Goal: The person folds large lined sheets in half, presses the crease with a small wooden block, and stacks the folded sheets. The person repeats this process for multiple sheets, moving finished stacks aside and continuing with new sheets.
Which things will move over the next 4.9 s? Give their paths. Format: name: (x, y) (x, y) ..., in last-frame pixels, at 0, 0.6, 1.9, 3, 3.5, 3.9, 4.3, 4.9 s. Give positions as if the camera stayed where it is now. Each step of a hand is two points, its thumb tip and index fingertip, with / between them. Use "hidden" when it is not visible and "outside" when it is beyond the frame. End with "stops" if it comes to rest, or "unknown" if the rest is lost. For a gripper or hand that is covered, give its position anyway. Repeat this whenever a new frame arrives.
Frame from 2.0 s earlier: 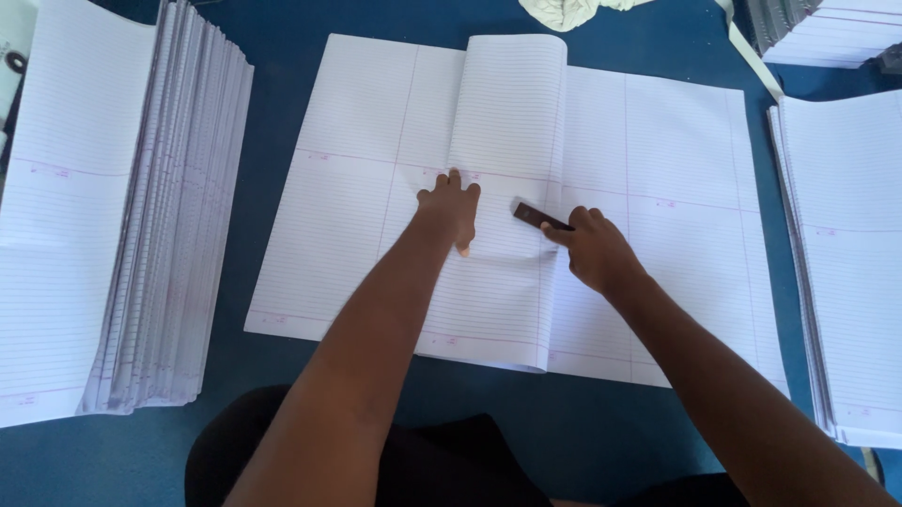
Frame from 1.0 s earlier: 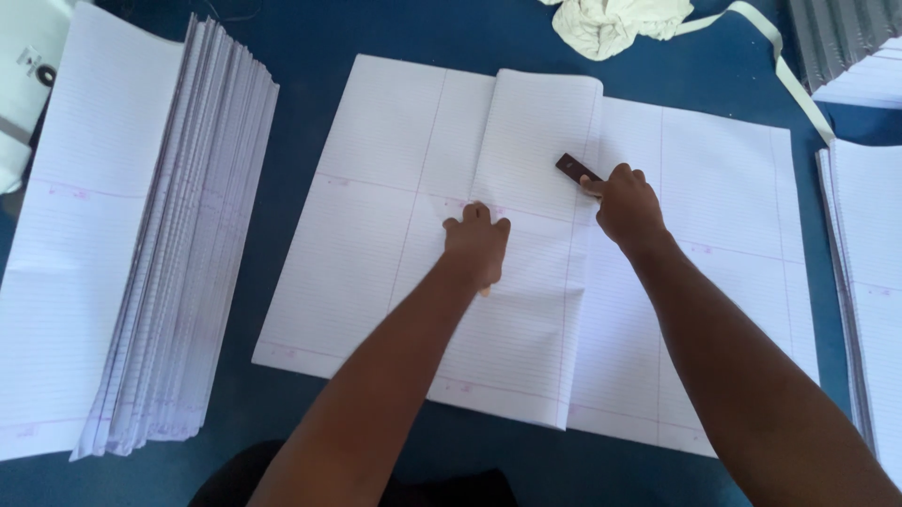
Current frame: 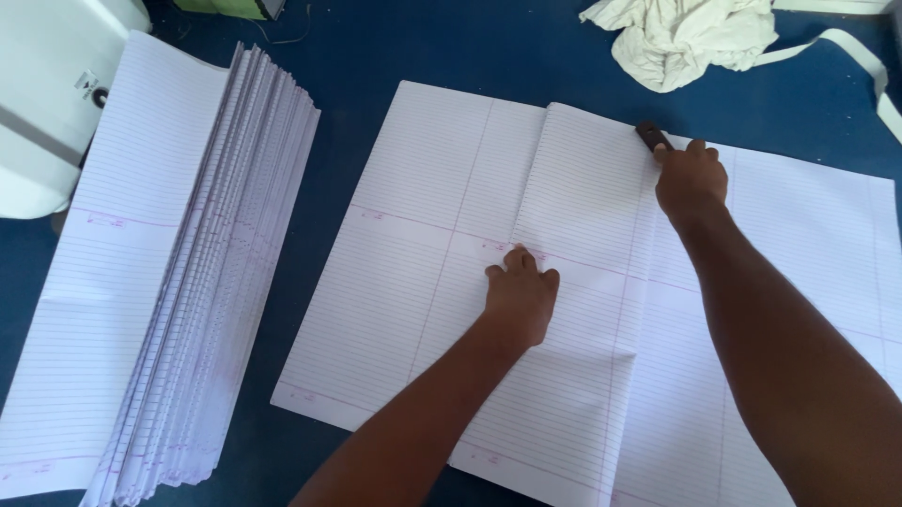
small dark wooden block: (658, 142) (650, 156) (680, 366) outside outside outside outside outside
folded bundle of lined sheets: (571, 289) (572, 287) (574, 273) (576, 269) (582, 273) (581, 272) (586, 276) (584, 279)
left hand: (529, 320)/(538, 279) (532, 308)/(536, 275) (517, 310)/(518, 288) (521, 311)/(515, 273) (520, 325)/(521, 280) (505, 333)/(505, 312) (504, 369)/(508, 344) (500, 376)/(507, 344)
right hand: (670, 173)/(658, 152) (672, 185)/(663, 160) (662, 316)/(641, 280) (653, 417)/(622, 375) (642, 478)/(613, 428) (635, 490)/(605, 455) (630, 495)/(606, 459) (712, 466)/(685, 417)

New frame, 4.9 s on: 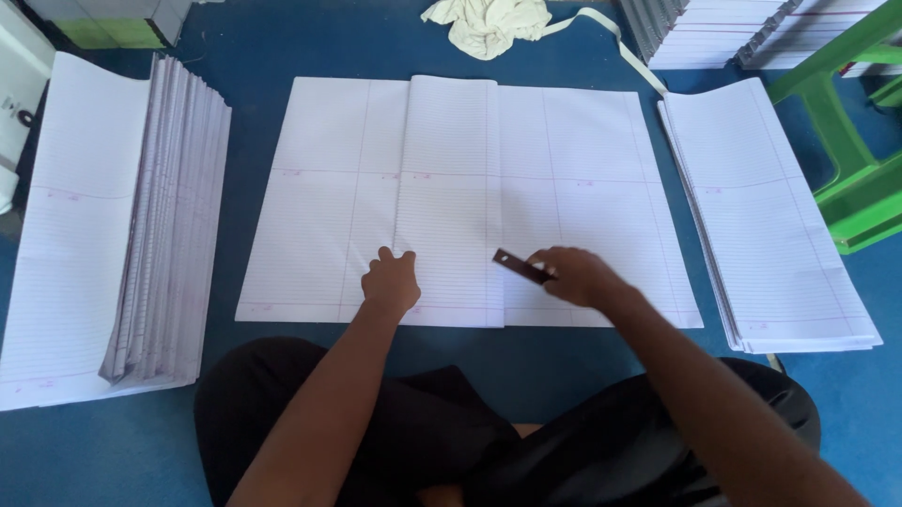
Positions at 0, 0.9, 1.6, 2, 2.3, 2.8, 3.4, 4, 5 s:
small dark wooden block: (526, 269) (708, 288) (714, 309) stops
folded bundle of lined sheets: (450, 194) (454, 196) (453, 196) (454, 196) (449, 194) (443, 193) (506, 169) (492, 198) (476, 209)
left hand: (405, 282)/(407, 260) (400, 287)/(406, 255) (413, 286)/(418, 259) (484, 289)/(472, 270) (502, 279)/(483, 236) (480, 234)/(475, 221) (505, 162)/(502, 156) (455, 208)/(453, 203) (441, 224)/(433, 226)
right hand: (550, 286)/(531, 263) (710, 302)/(722, 293) (689, 280)/(710, 284) (668, 266)/(686, 266) (632, 254)/(649, 244) (613, 252)/(625, 241) (568, 217)/(576, 229) (538, 239)/(537, 255) (512, 249)/(520, 230)

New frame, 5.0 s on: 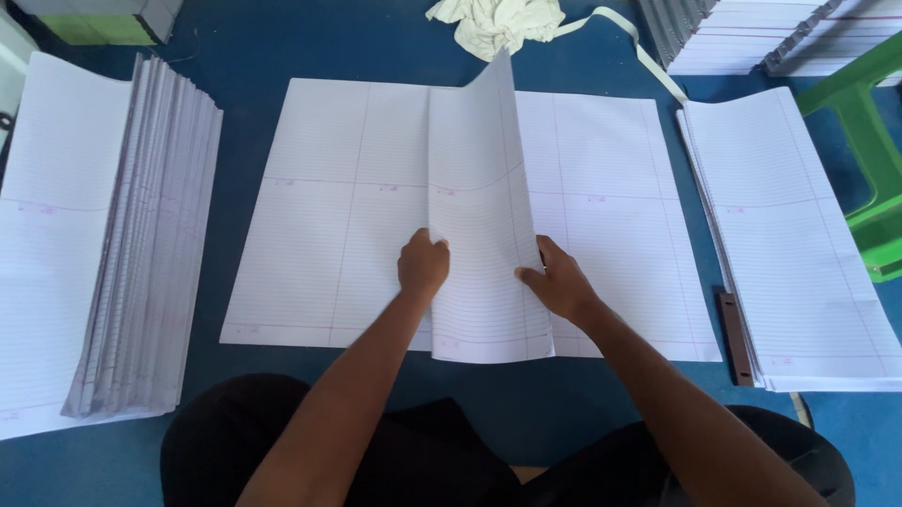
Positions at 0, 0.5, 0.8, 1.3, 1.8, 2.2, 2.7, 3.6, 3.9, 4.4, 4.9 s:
folded bundle of lined sheets: (482, 225) (457, 202) (402, 176) (265, 149) (122, 192) (81, 238) (92, 245) (95, 245) (83, 239) stops
left hand: (445, 241)/(438, 242) (412, 202)/(400, 195) (347, 173)/(334, 169) (181, 156)/(172, 150) (24, 207)/(8, 197) outside outside (15, 292)/(8, 290) (28, 242)/outside (277, 202)/(276, 186) (424, 284)/(419, 268)
right hand: (519, 270)/(529, 249) (483, 245)/(495, 232) (421, 219)/(435, 202) (267, 206)/(289, 189) (99, 265)/(131, 214) (55, 314)/(93, 256) (65, 331)/(107, 262) (55, 315)/(121, 262) (132, 250)/(172, 219) (368, 241)/(383, 225) (566, 278)/(572, 256)

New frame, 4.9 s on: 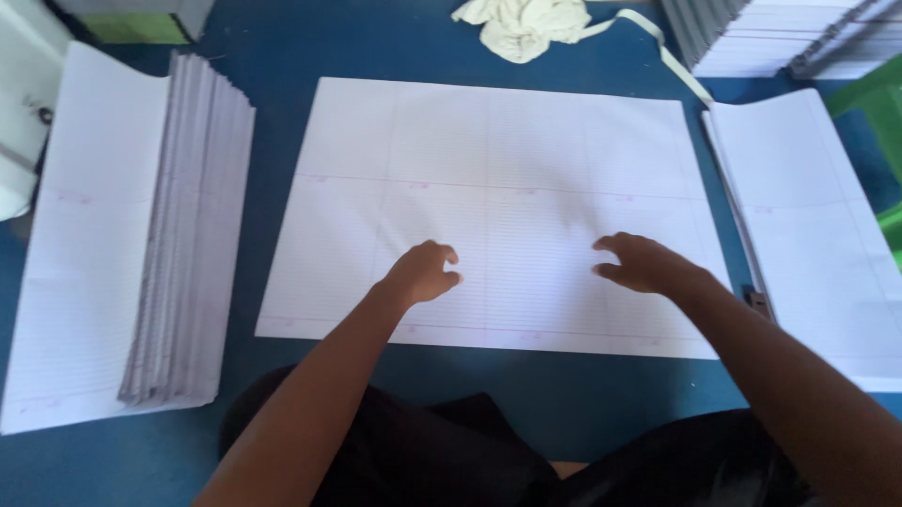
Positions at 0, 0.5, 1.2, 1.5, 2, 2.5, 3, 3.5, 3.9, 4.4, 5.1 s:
bunch of large lined sheets: (490, 208) (490, 208) (490, 208) (490, 208) (490, 208) (490, 208) (486, 222) (477, 228) (480, 226) (469, 226) (467, 228)
left hand: (457, 278)/(451, 262) (458, 297)/(457, 279) (458, 299)/(457, 283) (459, 298)/(457, 281) (459, 296)/(458, 281) (543, 301)/(536, 269) (691, 279)/(686, 281) (679, 241)/(669, 245) (669, 215)/(657, 220) (712, 224)/(663, 210) (704, 232)/(664, 211)
right hand: (597, 271)/(601, 250) (720, 305)/(744, 311) (716, 311)/(738, 324) (725, 326)/(743, 336) (729, 332)/(744, 345) (739, 349)/(745, 367) (744, 351)/(751, 370) (728, 372)/(735, 376) stops

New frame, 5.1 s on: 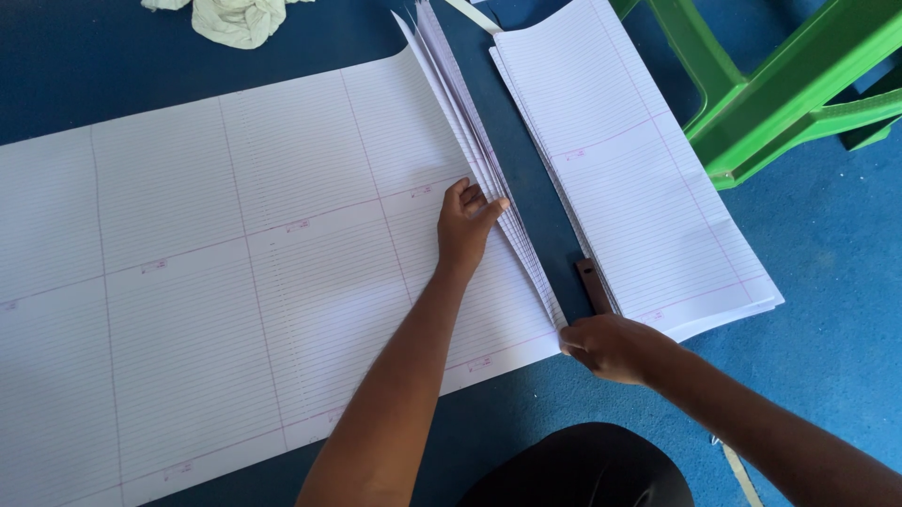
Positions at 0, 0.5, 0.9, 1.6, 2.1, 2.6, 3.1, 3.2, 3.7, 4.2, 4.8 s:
left hand: (505, 201)/(467, 180) (506, 206)/(479, 182) (510, 210)/(482, 183) (510, 224)/(469, 163) (520, 208)/(494, 190) (519, 209)/(493, 188) (517, 210)/(494, 189) (517, 210)/(494, 188) (505, 217)/(477, 174) (516, 207)/(506, 206) (501, 206)/(494, 220)

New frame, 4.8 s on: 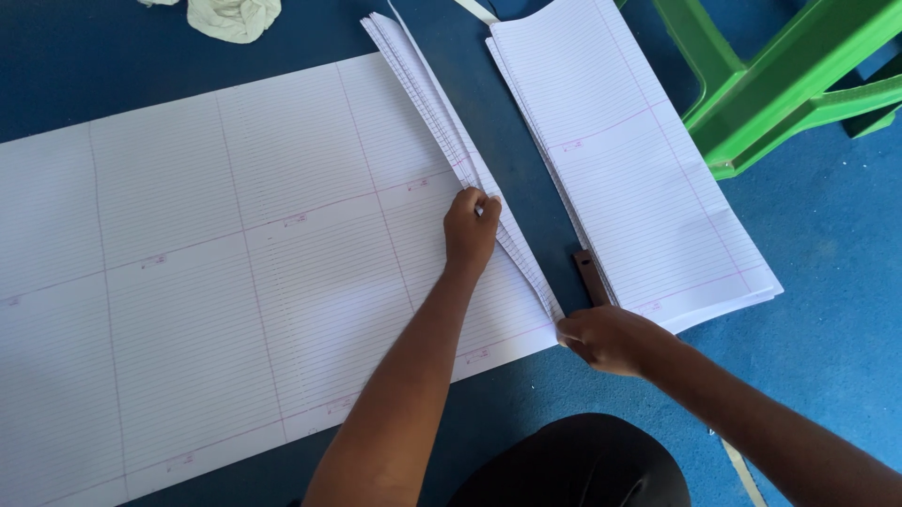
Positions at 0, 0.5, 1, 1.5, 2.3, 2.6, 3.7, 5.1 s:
left hand: (498, 200)/(491, 214) (500, 201)/(491, 210) (499, 198)/(491, 208) (524, 210)/(494, 172) (618, 287)/(613, 266) (620, 292)/(615, 270) (617, 307)/(633, 266) (647, 275)/(643, 277)
right hand: (564, 344)/(569, 347) (566, 343)/(570, 343) (562, 344)/(571, 345) (631, 352)/(638, 341) (640, 338)/(641, 311) (651, 321)/(652, 312) (641, 345)/(652, 314) (669, 309)/(716, 275)

